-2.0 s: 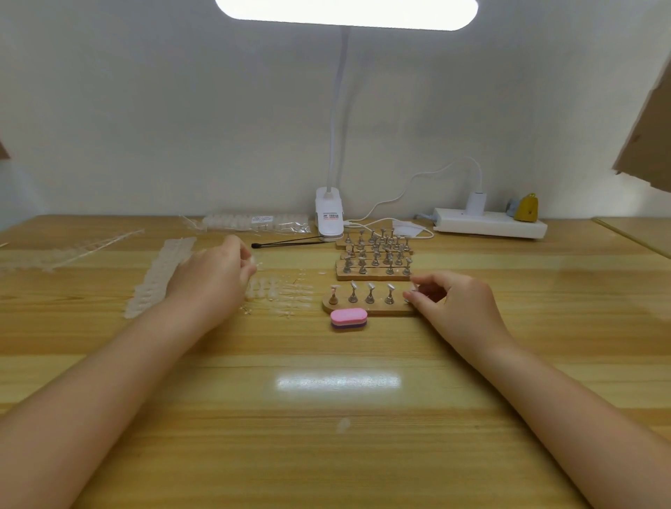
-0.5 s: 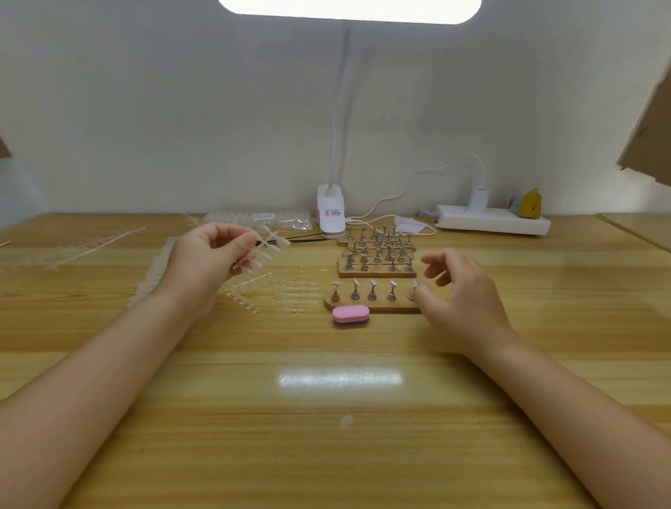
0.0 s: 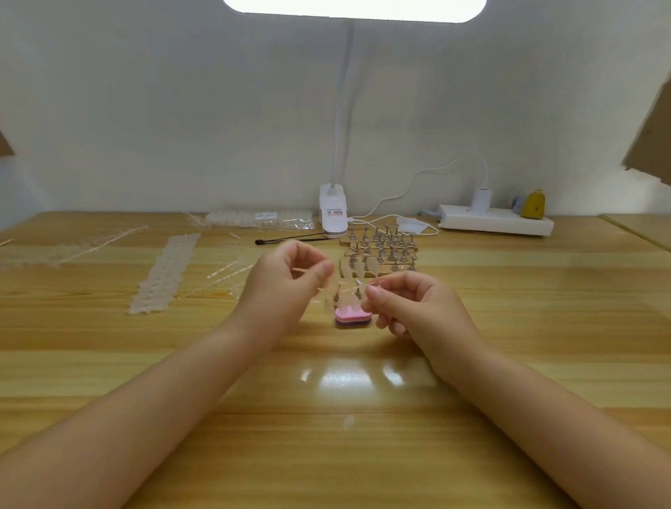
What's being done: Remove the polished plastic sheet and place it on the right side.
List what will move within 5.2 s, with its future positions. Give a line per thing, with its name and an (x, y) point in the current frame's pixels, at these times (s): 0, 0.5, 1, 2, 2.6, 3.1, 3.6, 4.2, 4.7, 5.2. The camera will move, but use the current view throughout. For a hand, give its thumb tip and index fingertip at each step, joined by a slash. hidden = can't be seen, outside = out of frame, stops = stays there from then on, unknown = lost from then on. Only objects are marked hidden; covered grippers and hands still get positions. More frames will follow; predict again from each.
rounded wooden nail stand with five pegs: (359, 299) (359, 299) (359, 299) (359, 299) (359, 299) (359, 299) (359, 299) (359, 299) (374, 296) (373, 293)
strip of clear plastic nail tips: (351, 284) (358, 290) (359, 289) (354, 286) (362, 289) (367, 297) (356, 291) (276, 257) hidden hidden
left hand: (327, 261)/(323, 262) (251, 277)/(249, 281) (282, 290)/(280, 290) (273, 258)/(282, 258) (362, 294)/(361, 286) (366, 297)/(367, 291) (357, 291)/(354, 297) (275, 251)/(281, 257) (329, 286)/(330, 293) (345, 315)/(353, 280)
right hand: (366, 291)/(369, 289) (368, 294)/(371, 290) (366, 292)/(372, 287) (369, 288)/(370, 291) (364, 305)/(362, 285) (368, 311)/(368, 298) (363, 293)/(364, 302) (403, 282)/(414, 259) (393, 307)/(400, 267) (393, 304)/(394, 265)

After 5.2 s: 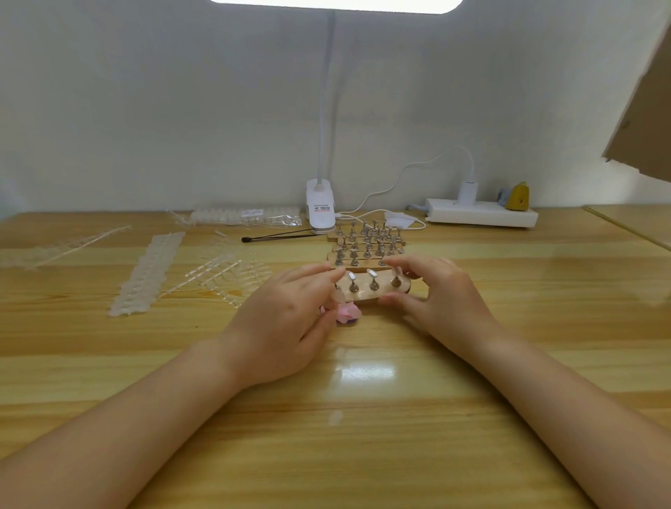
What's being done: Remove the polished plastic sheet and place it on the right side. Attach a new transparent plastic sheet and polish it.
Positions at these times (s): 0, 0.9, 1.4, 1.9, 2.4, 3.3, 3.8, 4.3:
rounded wooden nail stand with five pegs: (355, 288) (354, 298) (354, 297) (357, 291) (376, 281) outside outside (669, 237)
strip of clear plastic nail tips: hidden hidden (293, 280) (267, 256) (278, 267) hidden hidden hidden
left hand: (332, 311)/(340, 275) (318, 294)/(311, 292) (301, 279)/(308, 279) (272, 258)/(275, 263) (286, 267)/(289, 270) (513, 262)/(516, 269) stops
right hand: (380, 298)/(381, 259) (375, 303)/(369, 271) (373, 303)/(376, 255) (377, 310)/(384, 257) (392, 302)/(402, 252) (668, 256)/outside (649, 260)/outside (646, 259)/(645, 266)

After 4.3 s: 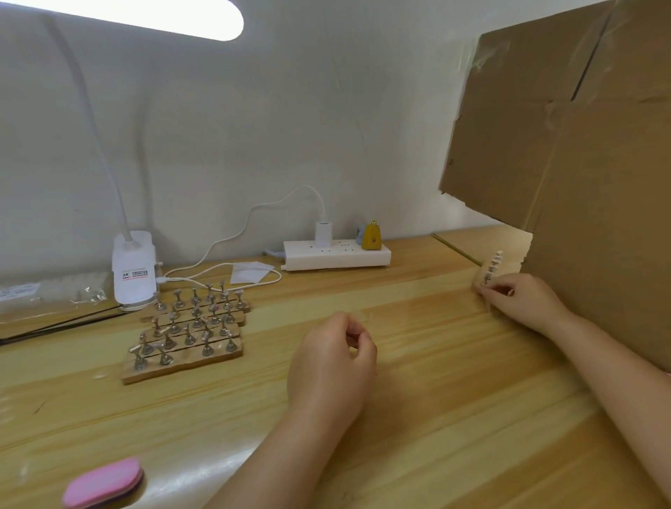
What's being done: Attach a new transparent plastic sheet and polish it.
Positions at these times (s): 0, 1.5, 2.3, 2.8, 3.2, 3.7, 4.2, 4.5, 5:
rounded wooden nail stand with five pegs: (491, 275) (490, 316) stops
rectangular wooden nail stand with four pegs: (183, 360) (159, 381) outside stops
pink nail buffer block: (103, 485) (103, 485) (103, 485) (103, 485) (103, 485) (103, 485) (113, 476) (94, 416) (108, 413)
strip of clear plastic nail tips: hidden (29, 409) outside outside outside outside outside stops
single clear plastic nail tip: hidden hidden hidden hidden (99, 410) (160, 373) (149, 399) (139, 406) (138, 400)
small metal nail holder peg: hidden (236, 340) (220, 383) hidden hidden hidden hidden hidden hidden
left hand: (363, 328)/(366, 337) (94, 362)/(103, 361) (49, 401)/(59, 407) (86, 405)/(94, 401) (76, 414)/(77, 413) (39, 408)/(34, 381) (132, 478)/(148, 439) (91, 423)/(98, 390) (96, 421)/(111, 390)
right hand: (479, 289)/(479, 296) (242, 355)/(243, 339) (230, 354)/(238, 363) (97, 416)/(109, 426) (98, 412)/(108, 429) (157, 370)/(162, 383) (143, 399)/(144, 404) (120, 416)/(120, 422) (136, 399)/(132, 418)

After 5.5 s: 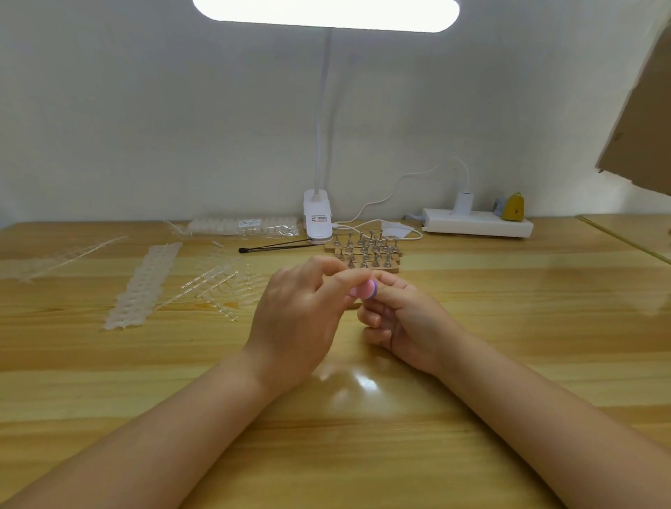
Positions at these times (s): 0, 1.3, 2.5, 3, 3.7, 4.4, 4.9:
pink nail buffer block: (364, 288) (354, 285) (367, 289) (351, 274) (369, 291) (343, 278) (345, 340)
left hand: (347, 289)/(360, 268) (346, 289)/(351, 273) (356, 287)/(365, 270) (350, 280)/(350, 262) (356, 288)/(363, 277) (332, 282)/(335, 276) (373, 307)/(367, 284)
right hand: (358, 280)/(355, 284) (365, 278)/(364, 285) (359, 280)/(357, 292) (366, 270)/(361, 282) (355, 282)/(363, 291) (360, 275)/(364, 292) (359, 279)/(361, 302)

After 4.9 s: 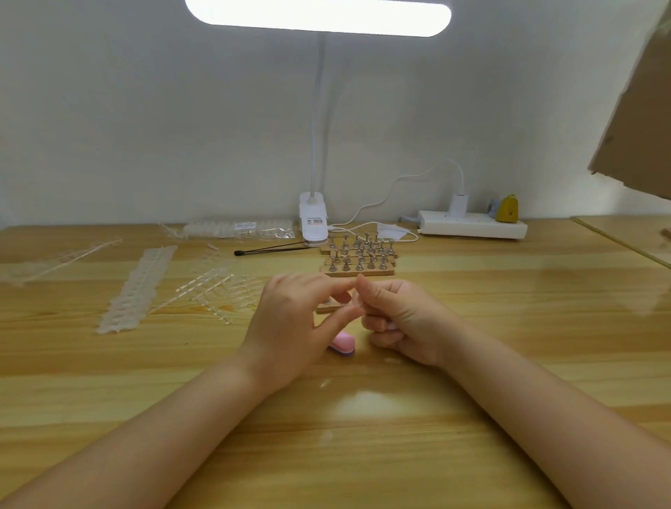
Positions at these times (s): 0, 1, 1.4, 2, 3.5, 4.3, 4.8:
pink nail buffer block: (341, 342) (341, 342) (339, 282) (335, 275) (330, 278) (337, 332) (337, 332)
single clear plastic nail tip: (354, 291) (355, 281) (355, 288) (352, 286) (359, 282) (352, 290) (327, 287)
left hand: (368, 308)/(362, 286) (349, 364)/(358, 321) (350, 290)/(344, 266) (340, 280)/(341, 260) (323, 287)/(326, 276) (358, 304)/(352, 289) (330, 292)/(322, 283)
right hand: (354, 281)/(355, 304) (356, 278)/(352, 288) (349, 287)/(346, 291) (353, 284)/(350, 289) (360, 280)/(360, 291) (351, 273)/(354, 303) (402, 293)/(399, 285)

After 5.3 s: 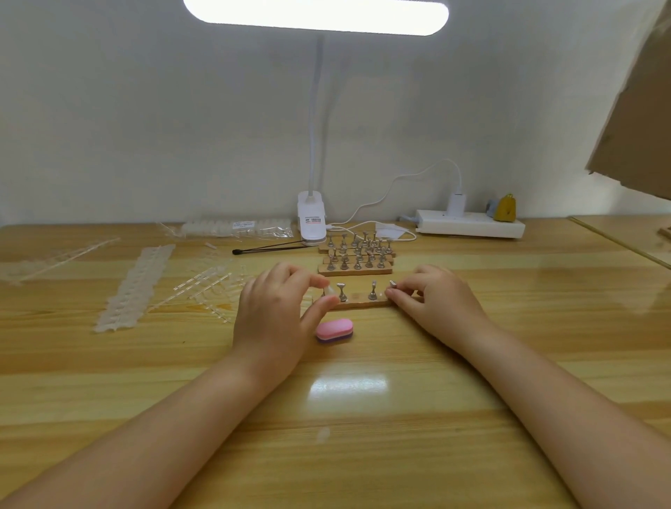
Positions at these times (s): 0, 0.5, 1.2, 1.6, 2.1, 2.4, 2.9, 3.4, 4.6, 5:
strip of clear plastic nail tips: hidden hidden hidden hidden hidden hidden hidden hidden (289, 290) (317, 261)
single clear plastic nail tip: (329, 291) (342, 282) (344, 287) (343, 287) (344, 288) (341, 294) (340, 288) (386, 258) (392, 286) hidden
small metal nail holder peg: (393, 289) (369, 280) (350, 294) (349, 293) (348, 295) (358, 288) (373, 277) (388, 267) (391, 295) hidden
left hand: (332, 296)/(325, 286) (350, 286)/(342, 269) (349, 293)/(346, 277) (353, 289)/(345, 278) (350, 294)/(342, 276) (348, 302)/(340, 286) (345, 295)/(337, 283) (318, 267)/(312, 242) (297, 294)/(273, 300) (314, 276)/(299, 261)
right hand: (385, 288)/(387, 292) (367, 282)/(364, 278) (350, 291)/(340, 289) (349, 295)/(340, 291) (348, 286)/(338, 296) (338, 285)/(331, 296) (342, 280)/(330, 295) (378, 266)/(378, 271) (373, 297)/(375, 284) (351, 273)/(356, 288)

